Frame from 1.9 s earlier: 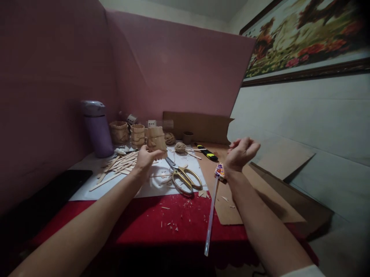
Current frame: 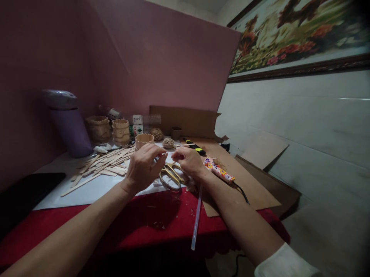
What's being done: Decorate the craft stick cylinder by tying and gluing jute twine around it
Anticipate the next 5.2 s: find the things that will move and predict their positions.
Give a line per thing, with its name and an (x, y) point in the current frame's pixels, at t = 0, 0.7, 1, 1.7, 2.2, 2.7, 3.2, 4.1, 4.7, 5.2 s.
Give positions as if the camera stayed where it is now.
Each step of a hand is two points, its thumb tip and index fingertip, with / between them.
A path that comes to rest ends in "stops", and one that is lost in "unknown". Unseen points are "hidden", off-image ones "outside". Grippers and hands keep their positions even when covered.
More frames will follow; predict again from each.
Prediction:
jute twine ball: (168, 143) (168, 143) (166, 142) (175, 107) (225, 87) (216, 107) (210, 120) (170, 146) stops
jute twine strand: hidden hidden hidden hidden (171, 131) (176, 131) (134, 150) (159, 151) (160, 156) (167, 153)
left hand: (165, 154)/(167, 157) (139, 141)/(143, 143) (140, 141)/(145, 142) (175, 139)/(164, 121) (170, 137)/(171, 138) (175, 137)/(178, 139) (133, 151)/(132, 158) (151, 159)/(148, 168) (142, 170)/(136, 180) (168, 155)/(166, 159)
right hand: (175, 157)/(172, 157) (187, 144)/(184, 145) (170, 147)/(164, 136) (172, 105)/(174, 98) (219, 82)/(225, 78) unknown

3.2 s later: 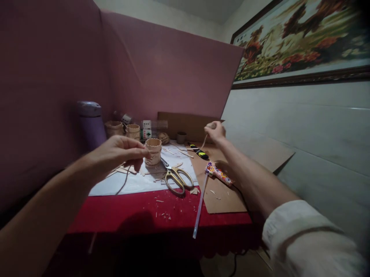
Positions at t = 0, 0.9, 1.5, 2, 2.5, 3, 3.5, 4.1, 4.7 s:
jute twine ball: (213, 127) (177, 150) stops
jute twine strand: (147, 152) (168, 154) (169, 158) (175, 156) (168, 158) (168, 161) (175, 167) (173, 160) (170, 156)
left hand: (151, 153)/(149, 159) (162, 160)/(159, 168) (154, 170)/(148, 178) (175, 158)/(173, 161) (164, 157)/(166, 158) (163, 160)/(166, 163) (174, 167)/(167, 177) (173, 161)/(172, 165) (168, 154)/(166, 160)
right hand: (200, 130)/(203, 125) (180, 140)/(180, 151) (194, 138)/(195, 150) (179, 149)/(177, 161) (171, 159)/(172, 163) (170, 162)/(172, 167) (174, 158)/(174, 163) (176, 152)/(177, 162) (176, 155)/(175, 158)

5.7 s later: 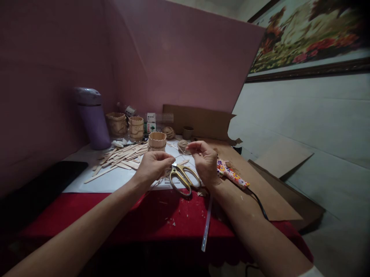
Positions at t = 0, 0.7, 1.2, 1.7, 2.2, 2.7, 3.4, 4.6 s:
jute twine strand: (180, 155) (174, 152) (174, 155) (174, 159) (175, 157) (175, 159) (180, 156) (176, 160)
left hand: (178, 159)/(176, 163) (170, 152)/(167, 157) (168, 152)/(169, 156) (178, 161)/(175, 165) (178, 159)/(176, 162) (177, 162)/(178, 163) (183, 158)/(175, 164) (178, 160)/(176, 163)
right hand: (190, 147)/(187, 147) (182, 152)/(180, 154) (185, 153)/(181, 156) (178, 157)/(175, 160) (178, 157)/(176, 159) (177, 160)/(174, 162) (189, 144)/(186, 147) (178, 158)/(178, 161)

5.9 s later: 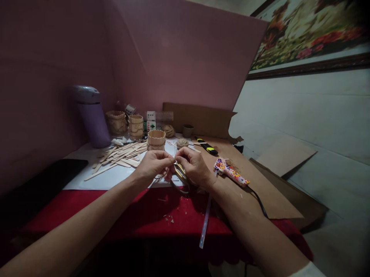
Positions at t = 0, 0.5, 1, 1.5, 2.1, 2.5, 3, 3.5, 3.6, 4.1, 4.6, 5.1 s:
jute twine strand: (175, 160) (176, 161) (175, 159) (174, 156) (175, 158) (174, 158) (170, 157) (178, 156) (178, 156) (176, 155) (177, 154) (169, 155)
left hand: (179, 160)/(174, 166) (177, 162)/(176, 163) (174, 158)/(175, 161) (163, 156)/(161, 164) (175, 163)/(175, 158) (176, 158)/(173, 162) (166, 149)/(164, 155) (171, 161)/(169, 167) (171, 161)/(169, 167) (171, 159)/(170, 164) (172, 157)/(169, 163) (173, 150)/(168, 163)
right hand: (176, 157)/(177, 161) (178, 156)/(178, 160) (176, 156)/(178, 160) (180, 153)/(183, 158) (178, 156)/(180, 160) (174, 154)/(180, 159) (174, 155)/(179, 160) (199, 141)/(199, 145) (198, 141)/(198, 146) (192, 144)/(193, 148) (192, 145)/(191, 149) (171, 157)/(170, 160)

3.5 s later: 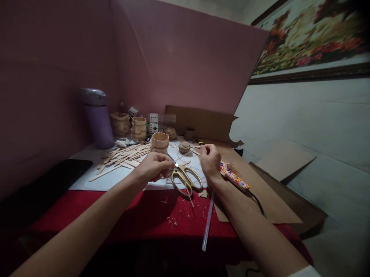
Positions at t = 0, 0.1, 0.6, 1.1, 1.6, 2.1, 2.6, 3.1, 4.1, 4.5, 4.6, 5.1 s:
jute twine strand: (181, 159) (181, 159) (179, 158) (180, 157) (173, 158) (175, 159) (181, 158) (171, 161) (179, 159) (179, 162) (177, 161) (174, 160)
left hand: (175, 164)/(173, 170) (175, 164)/(173, 169) (175, 162)/(174, 167) (176, 160)/(173, 165) (178, 154)/(172, 166) (178, 158)/(173, 170) (178, 153)/(176, 164) (175, 154)/(170, 161) (175, 158)/(172, 168) (175, 159)/(173, 167) (175, 158)/(173, 166) (180, 157)/(173, 167)
right hand: (202, 144)/(202, 149) (201, 145)/(200, 149) (195, 147)/(195, 151) (195, 148)/(194, 152) (176, 159)/(174, 163) (176, 161)/(174, 165) (202, 145)/(198, 149) (173, 176)/(168, 181) (191, 148)/(189, 157) (191, 151)/(188, 146) (191, 152)/(187, 146) (178, 163)/(173, 163)

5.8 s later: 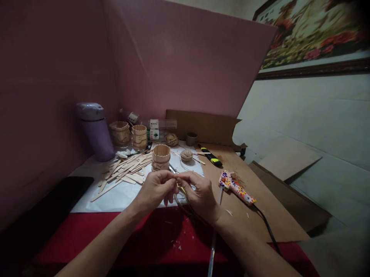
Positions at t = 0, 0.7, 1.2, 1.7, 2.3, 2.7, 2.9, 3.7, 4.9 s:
right hand: (180, 179)/(175, 179) (179, 181)/(175, 183) (180, 181)/(176, 182) (180, 179)/(177, 182) (188, 172)/(183, 172) (181, 179)/(176, 179) (180, 181)/(177, 184) (183, 176)/(180, 181) (182, 177)/(181, 183)

